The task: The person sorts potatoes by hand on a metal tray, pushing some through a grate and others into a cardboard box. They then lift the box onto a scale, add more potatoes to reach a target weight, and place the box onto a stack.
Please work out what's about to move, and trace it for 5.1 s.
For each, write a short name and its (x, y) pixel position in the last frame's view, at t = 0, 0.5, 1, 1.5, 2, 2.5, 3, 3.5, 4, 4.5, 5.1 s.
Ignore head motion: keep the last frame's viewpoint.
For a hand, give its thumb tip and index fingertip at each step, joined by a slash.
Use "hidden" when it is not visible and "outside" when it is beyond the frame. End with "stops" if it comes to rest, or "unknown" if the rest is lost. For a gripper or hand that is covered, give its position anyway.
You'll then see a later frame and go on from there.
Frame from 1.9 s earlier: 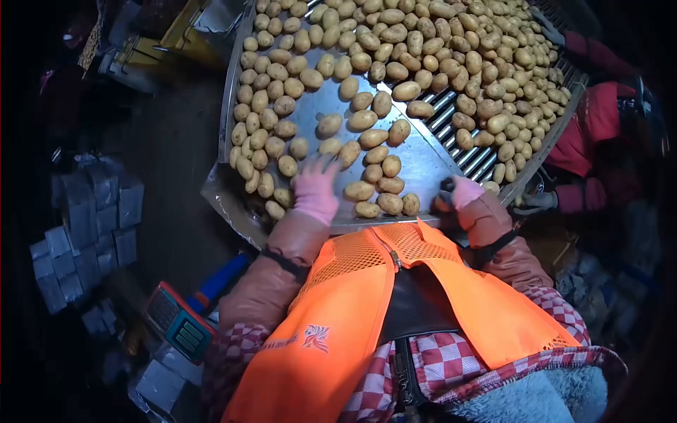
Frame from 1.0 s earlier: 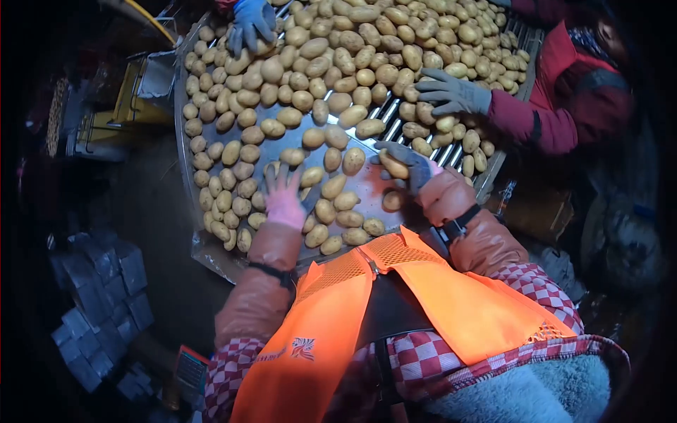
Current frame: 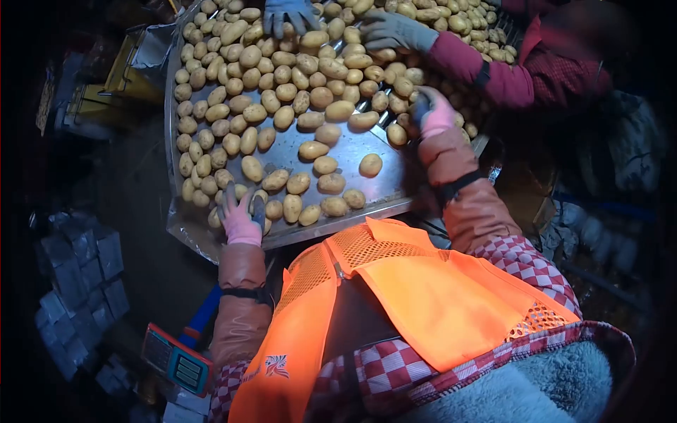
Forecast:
oblong yellow potato: hidden hidden hidden hidden hidden hidden hidden (413, 167) (437, 179) hidden hidden
left hand: (260, 202)/(252, 189) (280, 126)/(269, 108) (285, 188)/(282, 165) (288, 197)/(281, 176) (238, 134)/(227, 123) (265, 179)/(259, 155) (296, 192)/(294, 170) (325, 112)/(328, 94) (391, 126)/(383, 108) (251, 183)/(243, 160) (272, 159)/(270, 143)
right hand: (415, 98)/(419, 87) (418, 122)/(417, 107) (508, 163)/(511, 161) (350, 127)/(349, 104) (301, 195)/(290, 174) (368, 114)/(366, 103) (324, 157)/(313, 139) (425, 139)/(399, 144) (441, 149)/(424, 149) (454, 124)/(453, 113) (342, 130)/(341, 117)

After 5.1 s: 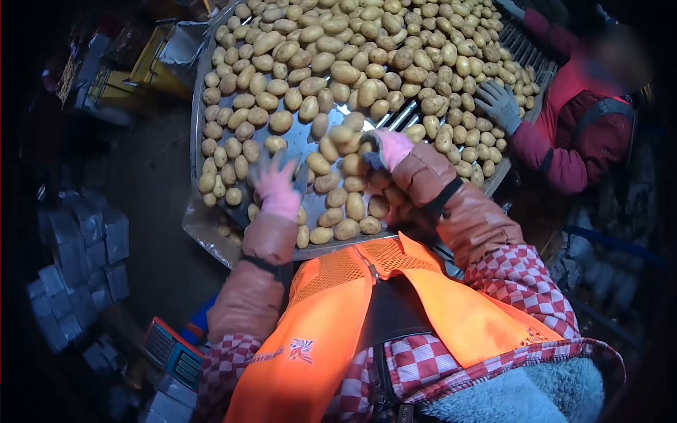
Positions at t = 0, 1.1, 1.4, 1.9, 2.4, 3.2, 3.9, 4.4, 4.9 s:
pair of yellow potatoes: hidden (488, 215) (558, 255) hidden hidden hidden hidden hidden hidden
left hand: (298, 176)/(297, 161) (365, 187)/(375, 164) (362, 185)/(376, 163) (372, 198)/(380, 171) (282, 203)/(276, 186) (292, 205)/(283, 185) (319, 230)/(307, 205) (288, 210)/(270, 191) (322, 225)/(315, 199)
right hand: (368, 156)/(368, 143) (496, 206)/(487, 192) (557, 247)/(557, 252) (491, 190)/(475, 179) (354, 200)/(359, 179) (387, 193)/(387, 179) (461, 189)/(460, 186) (469, 176)/(466, 165) (364, 172)/(370, 138)

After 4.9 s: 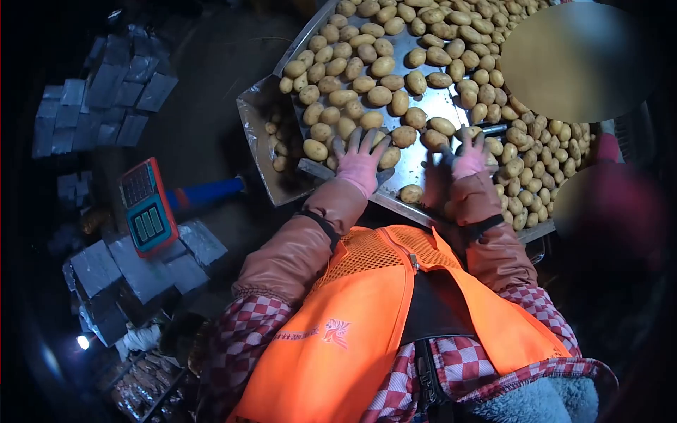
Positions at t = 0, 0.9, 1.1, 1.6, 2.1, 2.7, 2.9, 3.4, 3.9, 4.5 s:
left hand: (381, 167)/(391, 139) (257, 184)/(256, 174) (248, 200)/(247, 195) (265, 202)/(264, 193) (271, 194)/(267, 184) (257, 218)/(251, 210) (259, 221)/(253, 214) (268, 210)/(260, 203) (269, 177)/(257, 171) (265, 180)/(245, 175)
right hand: (442, 150)/(464, 126) (358, 74)/(364, 58) (378, 50)/(384, 32) (313, 120)/(310, 99) (367, 152)/(379, 111) (364, 55)/(375, 36) (322, 89)/(330, 64) (432, 108)/(425, 85) (332, 137)/(335, 105) (315, 141)/(323, 122)

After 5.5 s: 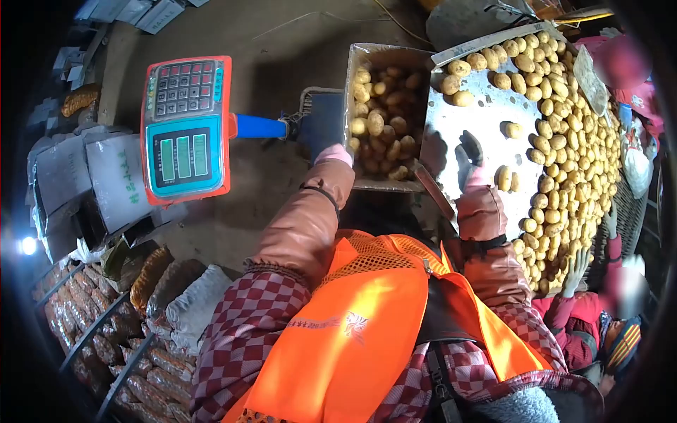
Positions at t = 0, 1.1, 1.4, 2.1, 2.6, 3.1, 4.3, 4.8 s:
cardboard box of potatoes: (386, 116) (362, 132) stops
spotted yellow potato: hidden hidden hidden hidden hidden hidden (354, 140) (410, 157)
left hand: (346, 150)/(338, 154) (375, 140)/(360, 116) (401, 119)/(393, 89) (373, 186)/(372, 177) (315, 136)/(303, 133) (330, 141)/(325, 124) (356, 148)/(359, 138) (430, 215)/(425, 198)
right hand: (456, 151)/(463, 134) (467, 121)/(484, 111) (467, 121)/(483, 109) (468, 123)/(484, 110) (468, 122)/(483, 111) (468, 121)/(483, 110) (470, 122)/(484, 110) (431, 174)/(419, 154)

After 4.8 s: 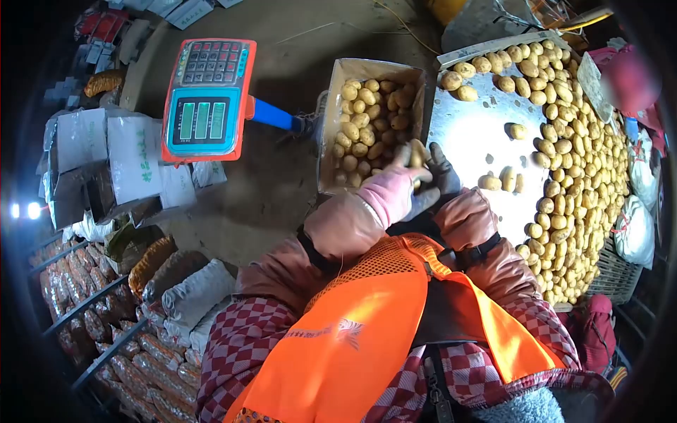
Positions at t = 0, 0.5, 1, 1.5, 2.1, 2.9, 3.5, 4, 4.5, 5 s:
clear plastic box liner: (362, 125) (362, 125) (362, 125) (362, 125) (362, 125) (362, 125) (345, 140) (357, 131) (369, 112) (357, 115)
spotted yellow potato: (417, 154) (491, 228) stops
left hand: (431, 197)/(426, 180) (338, 141)/(342, 132) (359, 82)/(361, 69) (358, 169)/(356, 163) (351, 148)/(351, 133) (345, 173)/(340, 162) (329, 170)/(324, 165) (343, 169)/(354, 170) (358, 138)/(360, 135) (367, 144)/(372, 142)
right hand: (435, 166)/(425, 148) (557, 200)/(537, 175) (440, 200)/(422, 194) (412, 205)/(404, 201) (406, 216)/(399, 208) (436, 195)/(429, 192) (442, 230)/(435, 223) (406, 213)/(409, 214) (368, 166)/(363, 154) (445, 204)/(448, 190)

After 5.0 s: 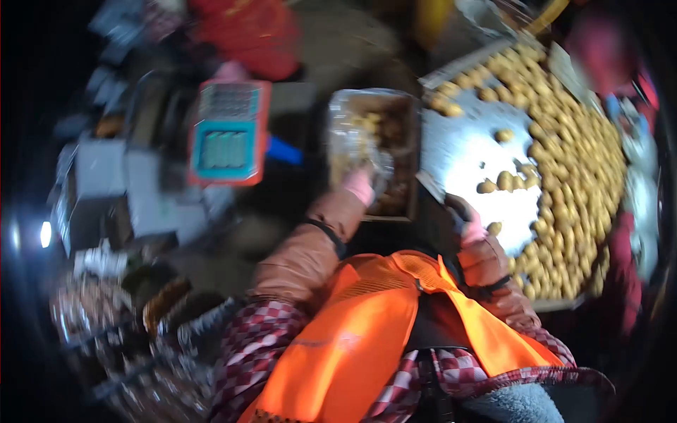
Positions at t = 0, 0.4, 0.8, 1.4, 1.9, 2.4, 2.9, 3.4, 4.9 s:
empty white plastic-lined box: (100, 174) (100, 174) (100, 174) (93, 179) (103, 165) (97, 139) (238, 158) (352, 194) (369, 139)
left hand: (368, 165)/(373, 164) (283, 276)/(280, 270) (234, 282)/(235, 279) (97, 193)/(89, 192) (85, 179)/(84, 181) (60, 229)/(60, 222) (137, 355)/(121, 359) (268, 325)/(269, 321) (398, 164)/(402, 152)
right hand: (445, 210)/(446, 197) (399, 220)/(394, 210) unknown

